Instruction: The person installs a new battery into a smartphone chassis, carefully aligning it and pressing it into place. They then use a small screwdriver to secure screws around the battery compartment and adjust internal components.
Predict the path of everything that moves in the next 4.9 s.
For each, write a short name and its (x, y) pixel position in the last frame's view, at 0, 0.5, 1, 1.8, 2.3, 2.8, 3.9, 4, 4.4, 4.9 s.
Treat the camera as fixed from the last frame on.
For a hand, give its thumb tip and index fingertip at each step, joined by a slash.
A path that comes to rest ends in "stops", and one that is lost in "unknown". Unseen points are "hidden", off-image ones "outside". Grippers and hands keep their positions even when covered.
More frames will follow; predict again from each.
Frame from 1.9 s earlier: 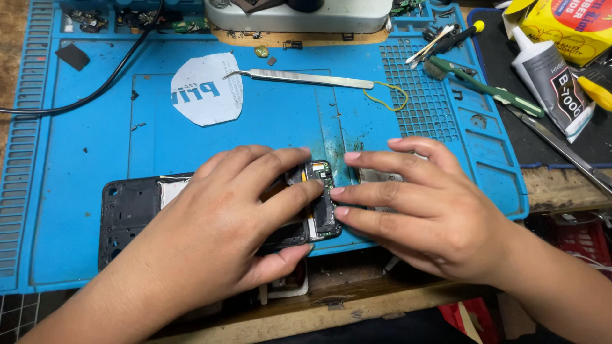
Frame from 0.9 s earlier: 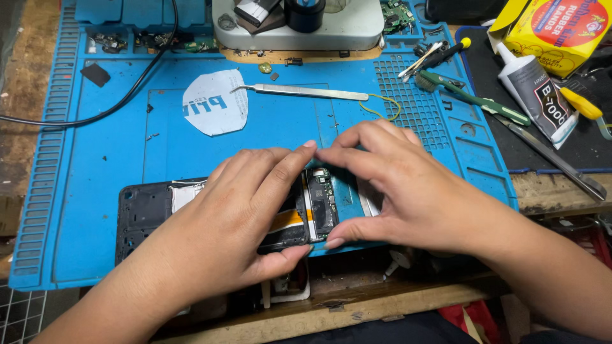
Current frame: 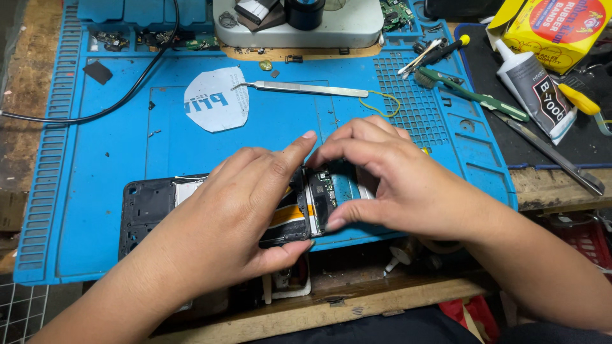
opened smartphone chassis: (270, 208) (270, 208) (270, 206) (271, 207) (268, 206) (269, 207) (246, 214) (249, 213) (250, 214) (247, 209)
black plastic phone frame: (208, 216) (209, 216) (209, 214) (210, 216) (208, 215) (208, 215) (246, 214) (249, 213) (250, 214) (247, 209)
left hand: (304, 249)/(306, 137) (305, 249)/(307, 137) (305, 248)/(310, 136) (302, 252)/(310, 193) (303, 250)/(310, 190) (303, 250)/(313, 191) (331, 247)/(330, 159) (332, 251)/(331, 158) (338, 263)/(326, 153) (316, 261)/(310, 160)
right hand: (330, 229)/(315, 164) (330, 220)/(310, 159) (328, 213)/(314, 164) (325, 224)/(310, 180) (366, 235)/(330, 209) (370, 234)/(337, 218) (439, 182)/(434, 164) (435, 186)/(427, 167) (381, 234)/(357, 209) (366, 245)/(341, 214)

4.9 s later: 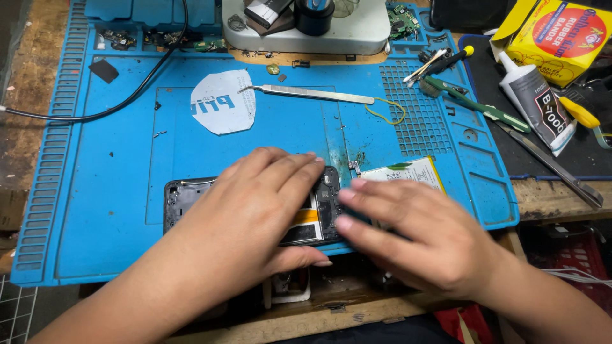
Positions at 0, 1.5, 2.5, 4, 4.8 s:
silver phone battery: (404, 185) (384, 170) (354, 198) (266, 213) (296, 200)
black plastic phone frame: (252, 210) (252, 213) (259, 217) (264, 215) (271, 207)
left hand: (320, 264)/(317, 162) (316, 227)/(308, 146) (285, 206)/(295, 176) (245, 274)/(219, 144) (245, 273)/(211, 134)
right hand: (371, 248)/(347, 217) (433, 163)/(429, 141) (406, 203)/(392, 190) (275, 257)/(248, 219) (318, 251)/(298, 198)

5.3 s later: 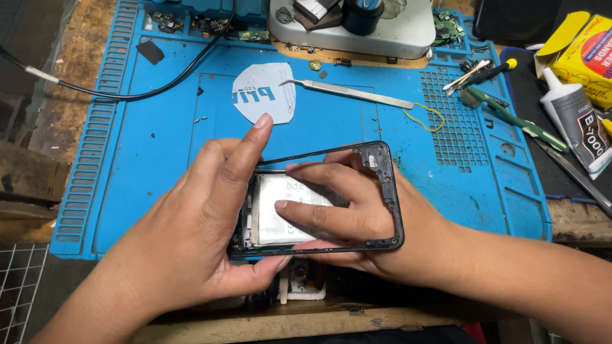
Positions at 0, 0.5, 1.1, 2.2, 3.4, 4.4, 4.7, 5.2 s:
opened smartphone chassis: (298, 210) (299, 208) (297, 208) (304, 210) (309, 212) stops
silver phone battery: (298, 208) (297, 206) (301, 205) (305, 206) (309, 220) (307, 220) (308, 225) (290, 229)
black plastic phone frame: (316, 201) (316, 202) (311, 205) (306, 203) (309, 210) (310, 212) stops
left hand: (285, 265)/(261, 123) (283, 260)/(263, 119) (278, 255)/(264, 117) (283, 255)/(257, 114) (285, 255)/(215, 99) (284, 257)/(214, 101) (286, 257)/(214, 106) (285, 258)/(215, 106)
right hand: (309, 254)/(279, 208) (305, 271)/(277, 225) (375, 284)/(341, 235) (378, 220)/(353, 191) (251, 183)/(242, 165) (253, 201)/(252, 179) (269, 200)/(262, 181) (262, 193)/(261, 181)

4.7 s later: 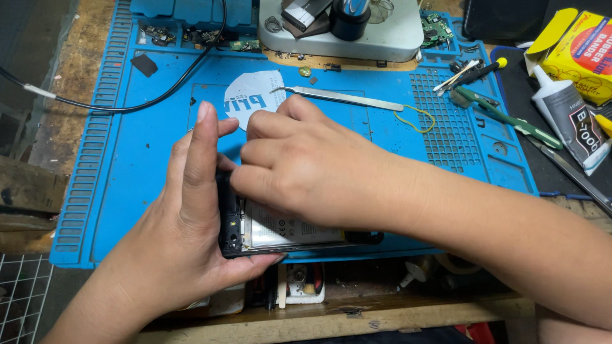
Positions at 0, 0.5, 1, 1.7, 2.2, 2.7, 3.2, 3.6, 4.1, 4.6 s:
silver phone battery: (295, 225) (277, 229) (285, 213) (277, 217) (296, 211) stops
left hand: (277, 257)/(194, 111) (276, 259)/(194, 111) (281, 271)/(212, 117) (283, 267)/(221, 116) (289, 274)/(273, 147) (288, 253)/(273, 170) (289, 250)/(274, 169) (290, 251)/(276, 172) (291, 252)/(284, 173) (291, 253)/(283, 171)
right hand: (258, 202)/(250, 183) (250, 195)/(249, 183) (292, 199)/(269, 174) (280, 208)/(253, 180) (339, 191)/(302, 152) (370, 253)/(351, 167) (368, 252)/(354, 177) (359, 253)/(335, 172) (349, 256)/(324, 173) (352, 256)/(326, 171)

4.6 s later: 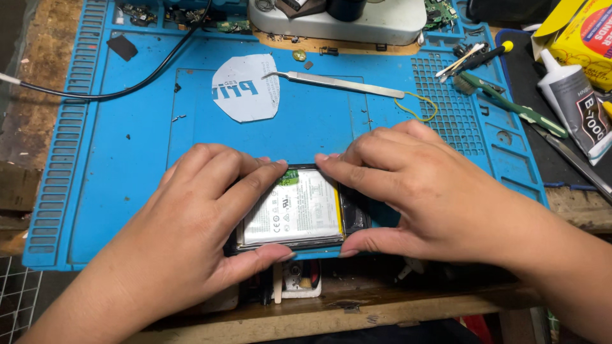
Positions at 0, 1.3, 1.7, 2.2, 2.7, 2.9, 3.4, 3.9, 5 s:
opened smartphone chassis: (295, 207) (294, 209) (295, 214) (293, 218) (292, 210) (291, 208) (310, 191) (351, 209) (354, 243)
silver phone battery: (293, 204) (297, 207) (300, 212) (301, 218) (298, 210) (297, 208) (318, 190) (353, 207) (346, 223)
black plastic phone frame: (295, 207) (294, 209) (295, 214) (293, 218) (292, 210) (291, 208) (310, 191) (351, 209) (354, 249)
left hand: (284, 252)/(275, 166) (296, 250)/(278, 158) (302, 254)/(277, 165) (314, 251)/(314, 166) (316, 245)/(316, 155) (318, 246)/(314, 151) (335, 243)/(318, 110) (324, 264)/(358, 133) (292, 311)/(306, 194)
right hand: (347, 254)/(321, 166) (362, 253)/(346, 153) (362, 256)/(346, 162) (372, 185)/(353, 181) (378, 210)/(353, 183) (371, 220)/(355, 208) (387, 229)/(366, 203) (399, 258)/(367, 228) (391, 252)/(370, 217)

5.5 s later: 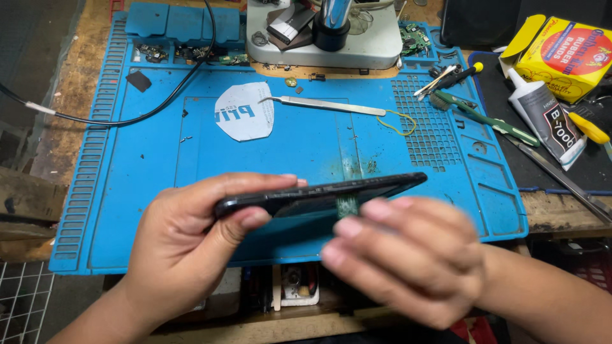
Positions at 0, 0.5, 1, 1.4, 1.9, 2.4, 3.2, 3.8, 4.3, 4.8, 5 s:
opened smartphone chassis: (320, 196) (311, 234) (316, 235) (314, 227) (310, 211) (311, 201) (275, 204) (275, 206) (279, 211) stops
silver phone battery: (330, 204) hidden hidden hidden (324, 220) (320, 206) (301, 207) (305, 208) (292, 209) stops
black plastic phone frame: (320, 194) (311, 247) (312, 249) (314, 236) (310, 211) (312, 195) (275, 204) (275, 206) (279, 211) stops
left hand: (263, 211)/(285, 185) (301, 275)/(292, 246) (304, 289)/(295, 247) (310, 261)/(298, 252) (296, 218)/(291, 210) (279, 196)/(281, 186) (313, 250)/(309, 171) (314, 255)/(307, 175) (277, 261)/(281, 200) (281, 257)/(283, 200) (281, 257)/(283, 200)
right hand: (345, 257)/(323, 246) (335, 255)/(333, 225) (332, 264)/(324, 237) (329, 255)/(324, 235) (385, 210)/(368, 187) (399, 205)/(378, 162) (363, 185)/(353, 166) (373, 305)/(370, 264) (544, 84)/(555, 74) (439, 79)/(426, 71) (394, 65)/(404, 62)

